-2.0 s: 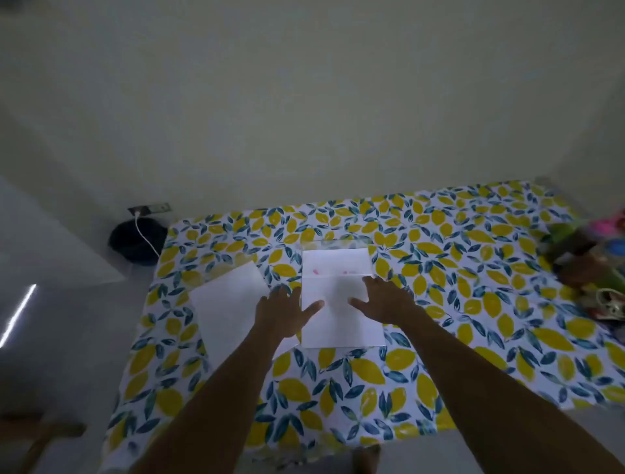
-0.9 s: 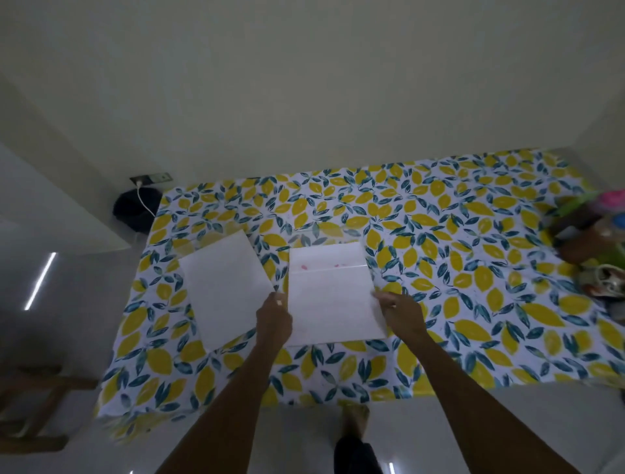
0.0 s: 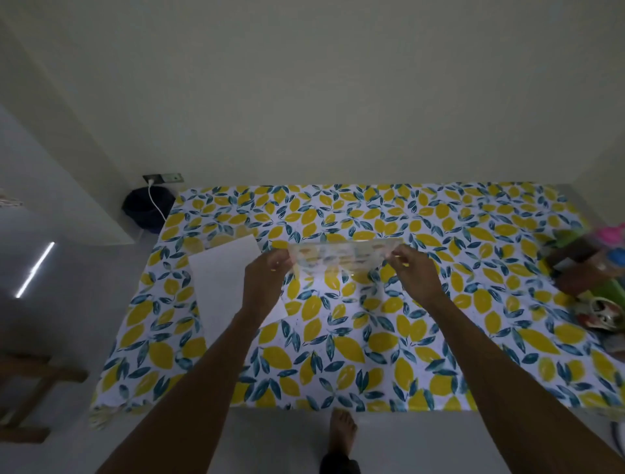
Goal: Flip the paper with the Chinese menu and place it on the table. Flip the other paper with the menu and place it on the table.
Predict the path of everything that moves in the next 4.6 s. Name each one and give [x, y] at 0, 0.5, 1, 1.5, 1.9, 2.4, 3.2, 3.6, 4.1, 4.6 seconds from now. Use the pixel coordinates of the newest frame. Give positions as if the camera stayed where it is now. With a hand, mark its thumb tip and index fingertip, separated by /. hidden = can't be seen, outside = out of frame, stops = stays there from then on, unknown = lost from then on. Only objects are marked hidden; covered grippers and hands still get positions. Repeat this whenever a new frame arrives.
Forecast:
Chinese food menu in clear stand: [344, 255] [335, 222] stops
Thai food menu in clear stand: [227, 288] [227, 288] [227, 288] [227, 288] [227, 288] [227, 288] [218, 321] [219, 283] [220, 235] [225, 235]
left hand: [291, 259]/[292, 262] [293, 216]/[293, 219] [297, 226]/[291, 222] [240, 273]/[231, 264] [188, 304]/[177, 293] [213, 295]/[197, 291] [166, 327]/[176, 318] [167, 286]/[174, 290] [177, 242]/[177, 259] [179, 246]/[184, 260]
right hand: [389, 256]/[389, 261] [374, 211]/[376, 220] [373, 214]/[375, 222] [312, 254]/[324, 243] [242, 282]/[252, 269] [256, 277]/[272, 262] [265, 320]/[264, 307] [258, 281]/[262, 280] [259, 239]/[262, 247] [263, 241]/[267, 250]

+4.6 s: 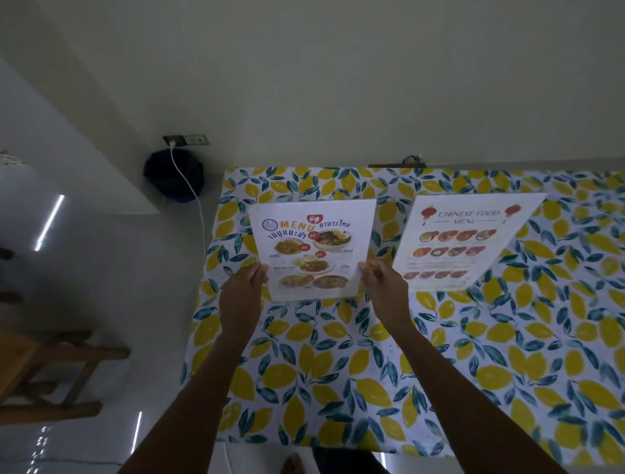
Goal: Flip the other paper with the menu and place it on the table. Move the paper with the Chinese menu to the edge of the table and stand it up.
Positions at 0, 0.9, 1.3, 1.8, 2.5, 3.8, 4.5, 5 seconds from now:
Chinese food menu in clear stand: [456, 244] [456, 244] [456, 244] [445, 243] [578, 211] outside outside outside
left hand: [259, 266]/[265, 282] [335, 308]/[317, 293] [406, 288]/[378, 267] [417, 265]/[393, 255] [552, 235]/[533, 219] outside outside outside
right hand: [364, 262]/[364, 269] [451, 319]/[455, 307] [498, 293]/[506, 280] [487, 266]/[485, 266] outside outside outside outside

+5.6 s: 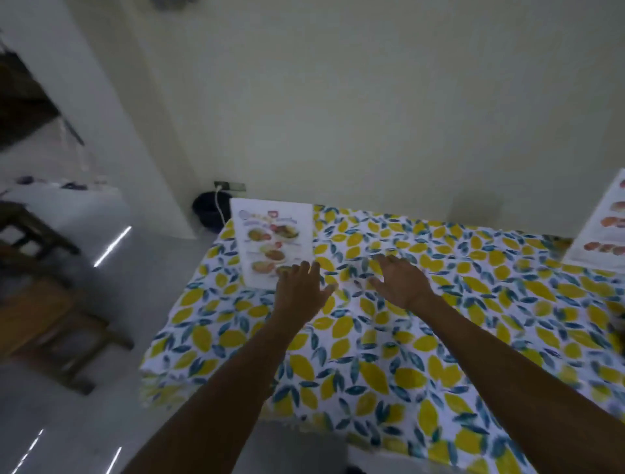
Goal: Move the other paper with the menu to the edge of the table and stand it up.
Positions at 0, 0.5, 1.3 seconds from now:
Thai food menu in clear stand: [272, 244] [281, 248] [272, 180]
left hand: [333, 288]/[311, 278] [247, 262]/[229, 248] [238, 177]/[239, 176]
right hand: [369, 277]/[377, 256] [304, 264]/[315, 260] [287, 185]/[292, 189]

